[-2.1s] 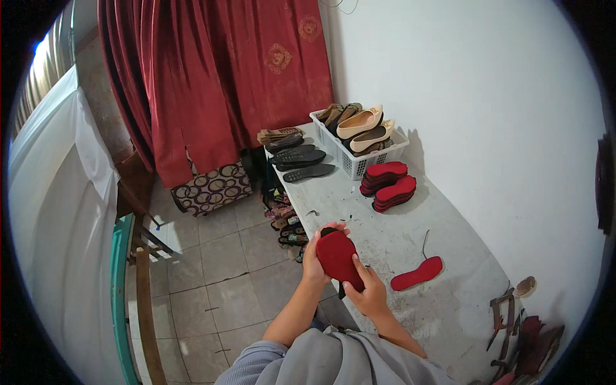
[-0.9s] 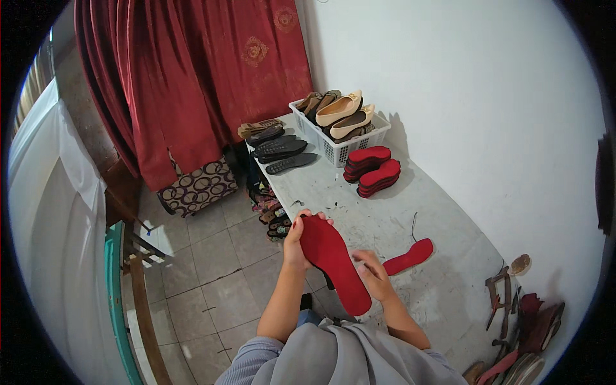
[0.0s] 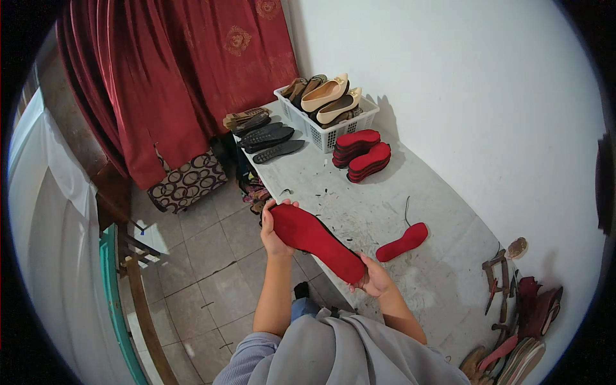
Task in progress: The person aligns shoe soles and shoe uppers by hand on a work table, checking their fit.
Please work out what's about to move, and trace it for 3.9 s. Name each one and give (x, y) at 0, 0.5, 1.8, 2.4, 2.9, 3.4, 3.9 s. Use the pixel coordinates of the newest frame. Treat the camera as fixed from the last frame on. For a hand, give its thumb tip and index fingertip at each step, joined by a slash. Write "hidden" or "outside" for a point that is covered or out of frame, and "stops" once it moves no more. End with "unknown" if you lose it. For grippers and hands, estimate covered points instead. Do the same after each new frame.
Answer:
red insole paired with black sole: (317, 243) (324, 237) (319, 210) (322, 215) stops
left hand: (265, 211)/(275, 201) (274, 211)/(281, 200) (305, 209)/(303, 198) (331, 224)/(330, 217) stops
right hand: (359, 260)/(344, 257) (353, 263)/(353, 256) (341, 225)/(346, 217) (345, 228)/(346, 219) (348, 229)/(348, 217) (343, 227)/(347, 218) (336, 224)/(341, 217)

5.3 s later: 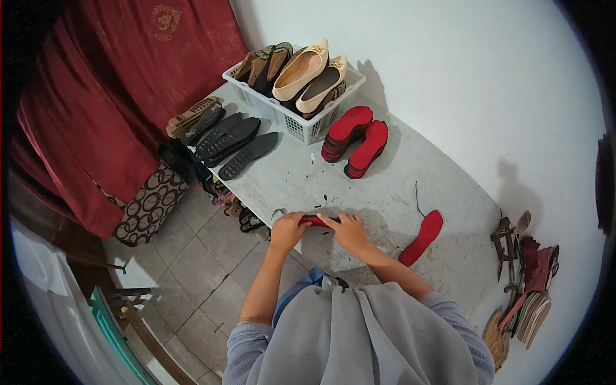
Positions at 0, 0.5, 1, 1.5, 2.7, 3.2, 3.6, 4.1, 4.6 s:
red insole paired with black sole: (318, 220) (313, 219) (314, 216) (319, 207) (323, 230) (321, 230) (318, 230) stops
left hand: (308, 225)/(303, 217) (300, 222)/(292, 218) (301, 217)/(290, 214) (310, 202)/(309, 190) (333, 232)/(334, 224) (318, 237)/(314, 228) (314, 236)/(312, 229) (304, 238)/(305, 228) (296, 237)/(295, 228)
right hand: (338, 228)/(318, 217) (337, 225)/(323, 212) (333, 221)/(334, 206) (333, 221)/(336, 218) (347, 231)/(349, 226) (339, 234)/(344, 228) (330, 233)/(332, 229) (316, 235)/(322, 230) (320, 235)/(326, 230)

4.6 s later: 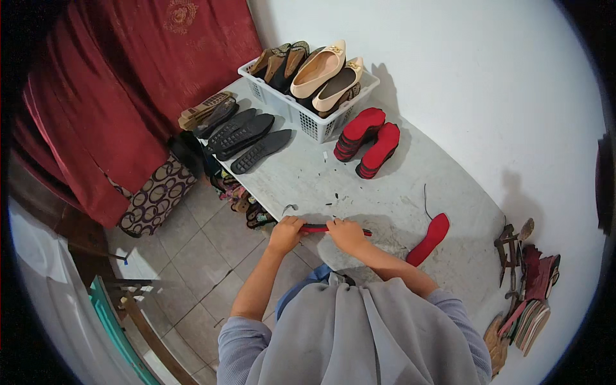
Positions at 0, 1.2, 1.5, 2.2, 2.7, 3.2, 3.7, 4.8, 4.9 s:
red insole paired with black sole: (324, 229) (386, 166) (383, 145) stops
red insole: (429, 241) (429, 241) (429, 241) (429, 241) (418, 233) (389, 195) (330, 178) (338, 203) (334, 209)
black pointed shoe sole: (262, 151) (262, 151) (262, 151) (262, 151) (262, 151) (262, 151) (261, 150) (294, 173) (300, 188)
left hand: (305, 234)/(303, 224) (369, 201)/(361, 174) (372, 175)/(363, 151) (349, 207)/(338, 185) (317, 215)/(311, 204) (283, 226)/(277, 219) (246, 166)/(242, 157) (296, 189)/(296, 184) (307, 203)/(306, 194)
right hand: (328, 232)/(334, 228) (400, 152)/(405, 150) (392, 134)/(398, 134) (415, 214)/(435, 206) (413, 241)/(430, 239) (381, 208)/(393, 192) (321, 195)/(334, 174) (326, 223)/(339, 206) (323, 231)/(335, 211)

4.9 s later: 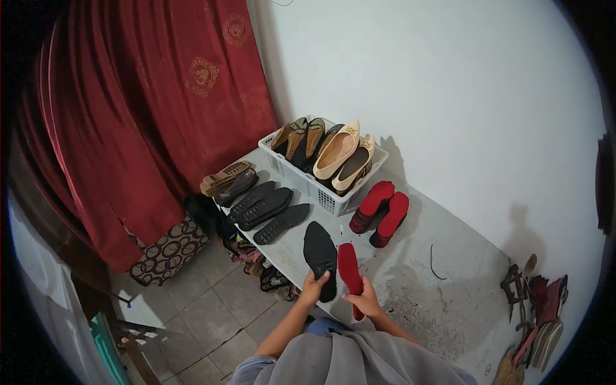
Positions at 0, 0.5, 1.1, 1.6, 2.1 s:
red insole: (351, 276) (350, 290) (377, 314) (389, 317) (379, 329)
black pointed shoe sole: (321, 259) (326, 278) (349, 307) (360, 326) (356, 313)
left hand: (328, 273)/(326, 264) (316, 279)/(333, 269) (306, 287)/(329, 268) (319, 314)/(353, 300) (337, 312)/(372, 299)
right hand: (343, 296)/(354, 279) (345, 314)/(356, 290) (375, 338)/(380, 311) (396, 336)/(407, 308) (385, 343)/(394, 315)

